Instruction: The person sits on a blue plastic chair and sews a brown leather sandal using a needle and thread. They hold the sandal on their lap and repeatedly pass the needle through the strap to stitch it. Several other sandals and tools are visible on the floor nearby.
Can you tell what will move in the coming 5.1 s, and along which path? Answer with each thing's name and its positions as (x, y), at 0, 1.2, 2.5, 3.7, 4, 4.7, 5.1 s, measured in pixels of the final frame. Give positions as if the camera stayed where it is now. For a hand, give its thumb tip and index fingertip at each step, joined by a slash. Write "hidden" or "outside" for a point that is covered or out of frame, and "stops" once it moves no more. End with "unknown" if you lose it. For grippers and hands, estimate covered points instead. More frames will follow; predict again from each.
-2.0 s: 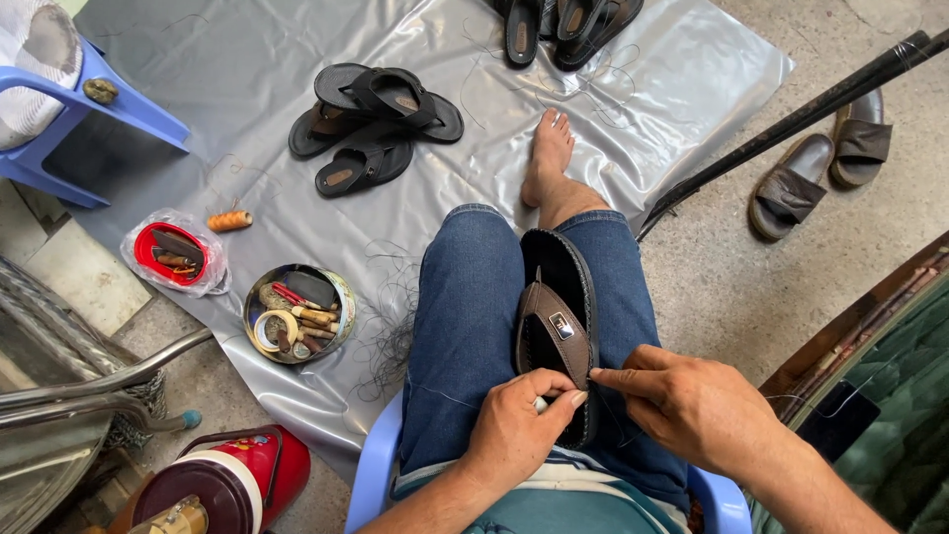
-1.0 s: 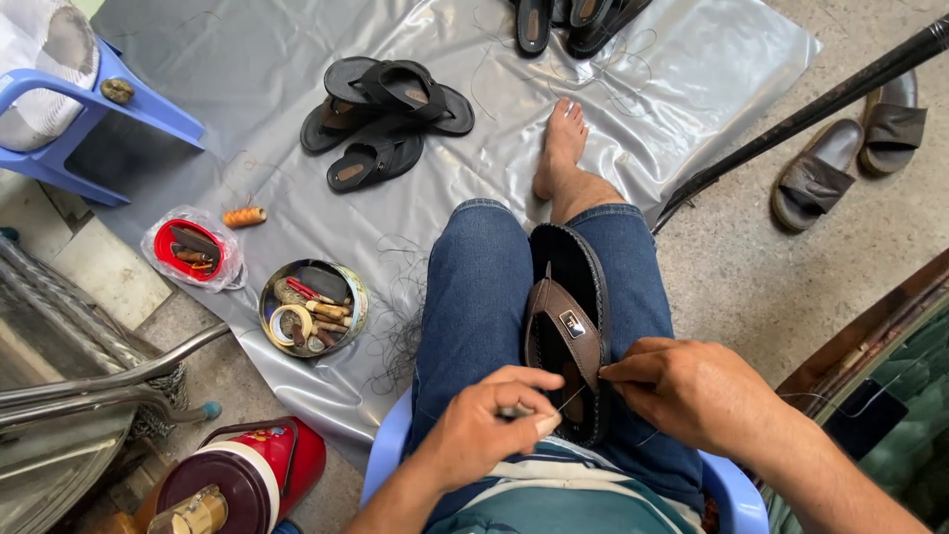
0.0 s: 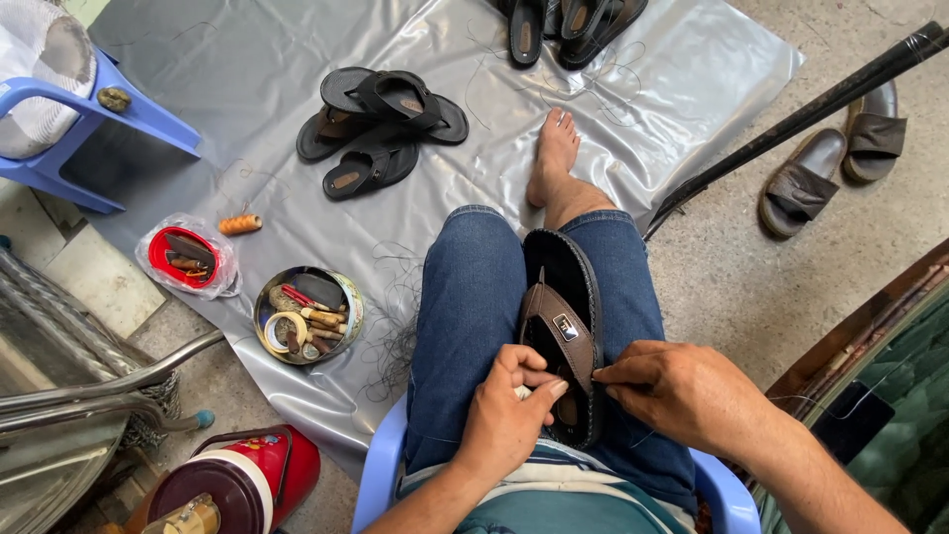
wooden-handled stitching awl: hidden (641, 386) hidden (651, 385) (648, 391) (615, 387) (606, 383)
thin sewing thread: hidden (602, 384) (633, 375) (602, 376) (599, 379) (614, 418) (614, 416)
left hand: (561, 385)/(542, 372) (600, 393)/(599, 380) (561, 399)/(554, 373) (563, 394)/(567, 395) (551, 392)/(575, 367) (552, 411)/(546, 354) (574, 408)/(566, 357)
right hand: (613, 393)/(595, 379) (608, 393)/(611, 388) (947, 302)/(922, 337) (624, 379)/(609, 370) (621, 382)/(606, 373) (633, 407)/(602, 374) (637, 399)/(599, 377)

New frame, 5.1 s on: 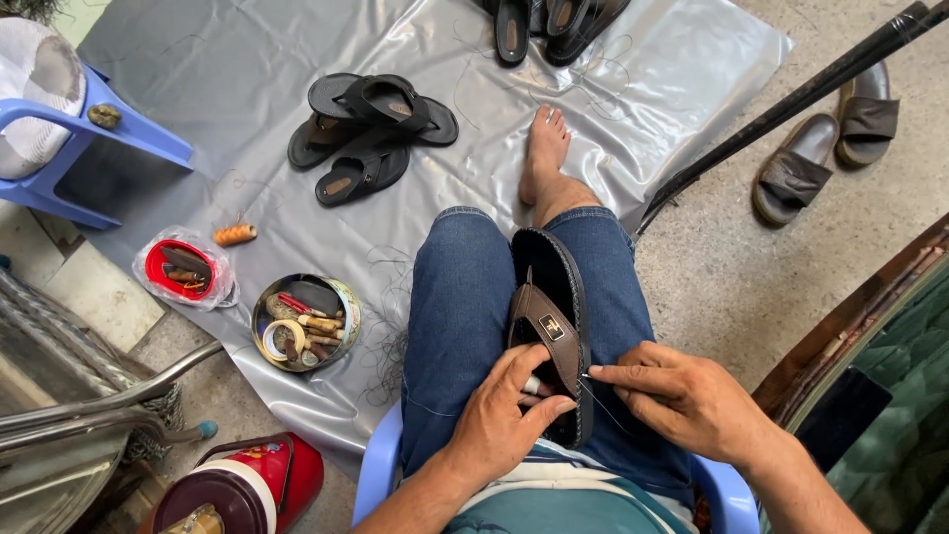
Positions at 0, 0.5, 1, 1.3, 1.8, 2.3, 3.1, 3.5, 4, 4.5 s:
wooden-handled stitching awl: (596, 378) hidden hidden hidden hidden hidden (594, 380) (594, 377) (643, 368) (645, 384)
thin sewing thread: (605, 411) hidden hidden hidden hidden hidden hidden hidden (608, 379) (600, 384)
left hand: (565, 404)/(556, 353) (593, 393)/(590, 347) (602, 393)/(595, 354) (601, 391)/(597, 351) (592, 392)/(588, 350) (591, 391)/(583, 351) (546, 391)/(560, 380) (564, 395)/(565, 384) (585, 413)/(575, 362) (586, 394)/(584, 385)
right hand: (627, 393)/(589, 372) (638, 387)/(606, 365) (633, 386)/(615, 373) (631, 381)/(612, 368) (623, 383)/(602, 367) (605, 375)/(604, 368) (609, 391)/(588, 374) (607, 392)/(586, 372) (682, 392)/(636, 361) (611, 398)/(603, 393)

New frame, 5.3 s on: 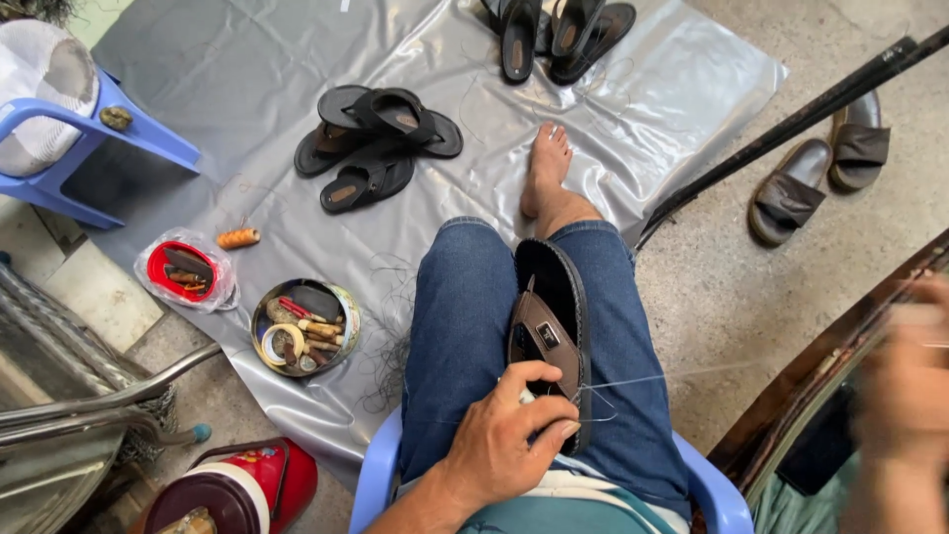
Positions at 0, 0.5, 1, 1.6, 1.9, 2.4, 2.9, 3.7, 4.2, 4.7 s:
wooden-handled stitching awl: (640, 388) (638, 385) (635, 385) (649, 370) (594, 380) (589, 382) hidden hidden hidden (621, 380)
thin sewing thread: (630, 381) (587, 385) (587, 385) (598, 383) (536, 391) (448, 402) (447, 406) hidden hidden (608, 381)
left hand: (572, 426)/(568, 411) (545, 424)/(554, 435) (562, 409)/(561, 392) (483, 402)/(501, 390) (529, 401)/(519, 362) (574, 397)/(567, 397) (583, 395)/(577, 398) (551, 400)/(559, 395) (552, 394)/(559, 376) (601, 402)/(597, 372)
right hand: (831, 318)/(820, 298) (603, 387)/(604, 391) (601, 384)/(598, 391) (631, 384)/(612, 354) (622, 403)/(590, 373) (622, 399)/(587, 378) (617, 393)/(593, 373) (600, 393)/(586, 378) (620, 401)/(589, 376) (663, 407)/(619, 374)

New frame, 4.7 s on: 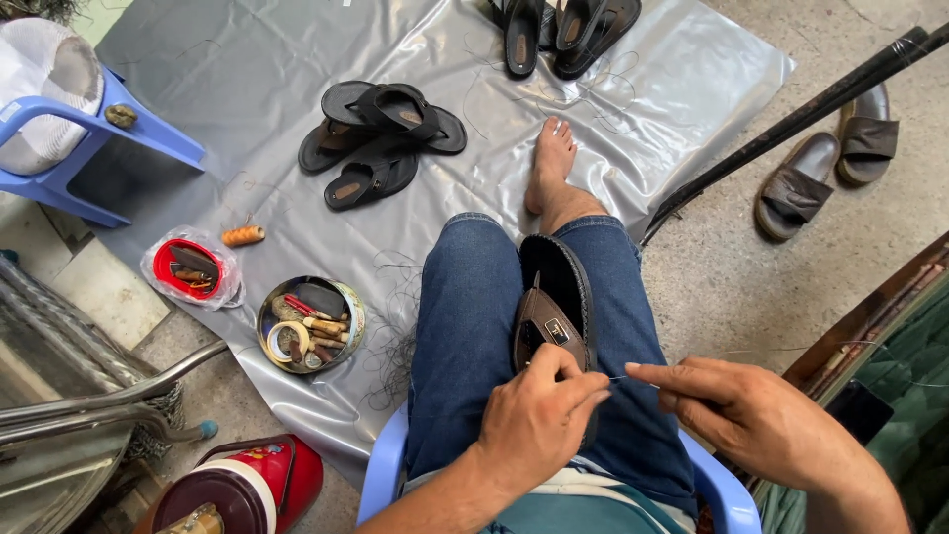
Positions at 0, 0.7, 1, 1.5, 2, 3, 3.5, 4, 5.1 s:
wooden-handled stitching awl: (626, 378) (615, 387) (947, 361) (629, 378) (625, 364) (620, 456) (598, 376) hidden hidden
thin sewing thread: (612, 380) (594, 393) (610, 401) (602, 396) (555, 407) (588, 402) (442, 402) hidden hidden
left hand: (606, 400)/(602, 371) (585, 407)/(585, 400) (579, 406)/(581, 397) (555, 405)/(547, 372) (514, 435)/(511, 457) (425, 372)/(430, 391) (562, 395)/(561, 355) (597, 394)/(595, 350) (602, 383)/(589, 351)
right hand: (668, 405)/(623, 372) (607, 401)/(617, 402) outside (617, 388)/(613, 375) (594, 366)/(588, 360) (613, 469)/(594, 439) (632, 397)/(595, 371) (641, 393)/(606, 368) (619, 373)/(603, 358)

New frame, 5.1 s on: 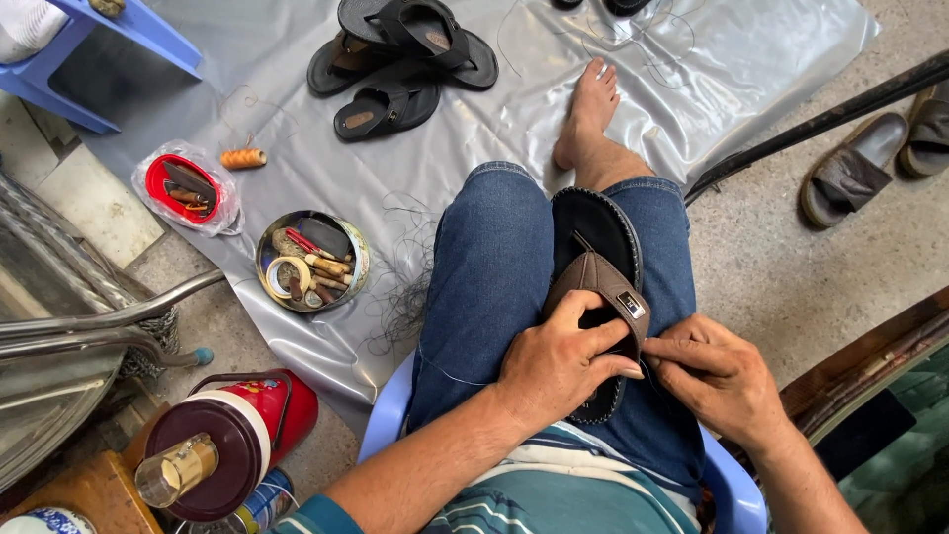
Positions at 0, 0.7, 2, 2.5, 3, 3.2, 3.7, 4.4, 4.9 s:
brown-strapped sandal with black sole: (598, 304) (598, 309) (591, 318) (599, 323) (602, 320) (603, 320) (601, 322) (608, 325) (588, 320)
wooden-handled stitching awl: hidden hidden hidden (675, 371) (684, 387) (663, 369) outside (682, 375) (683, 373)
thin sewing thread: hidden hidden hidden (649, 380) (639, 376) (636, 375) (670, 378) (631, 365) (620, 362)
left hand: (638, 373)/(627, 335) (632, 379)/(627, 333) (590, 382)/(606, 365) (631, 409)/(627, 356) (626, 375)/(627, 367) (624, 397)/(628, 389) (612, 401)/(616, 393) (559, 414)/(564, 430) (597, 403)/(587, 357)
right hand: (654, 362)/(640, 344) (646, 362)/(640, 352) (642, 382)/(623, 358) (714, 393)/(669, 355) (645, 382)/(639, 381) (645, 378)/(648, 377) outside (641, 375)/(634, 370) (641, 369)/(632, 371)

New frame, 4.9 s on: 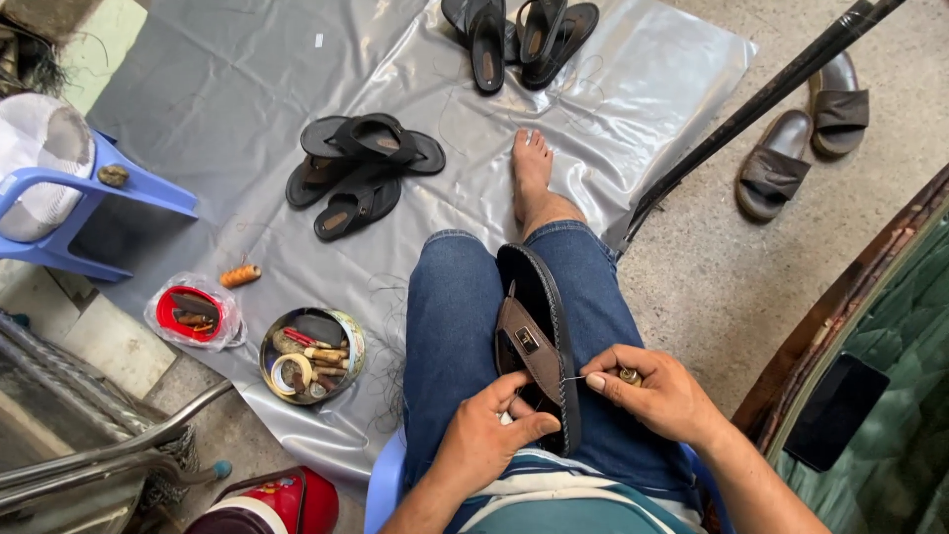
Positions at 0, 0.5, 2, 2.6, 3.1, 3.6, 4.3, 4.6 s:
wooden-handled stitching awl: (627, 375) (617, 372) hidden hidden (571, 374) (642, 339) (612, 379) (614, 388)
thin sewing thread: (571, 378) (566, 375) hidden (525, 400) (561, 386) (598, 372) (582, 382) (574, 388)
left hand: (555, 419)/(543, 381) (529, 395)/(547, 385) (567, 394)/(561, 395) (490, 420)/(501, 422) (532, 386)/(517, 377) (534, 396)/(551, 370) (565, 392)/(560, 385) (565, 416)/(563, 408)
right hand: (590, 380)/(586, 385) (580, 375)/(578, 378) (604, 389)/(576, 365) (584, 383)/(572, 372) (583, 387)/(570, 373) (676, 360)/(633, 334) (596, 370)/(625, 397) (593, 401)/(600, 402)

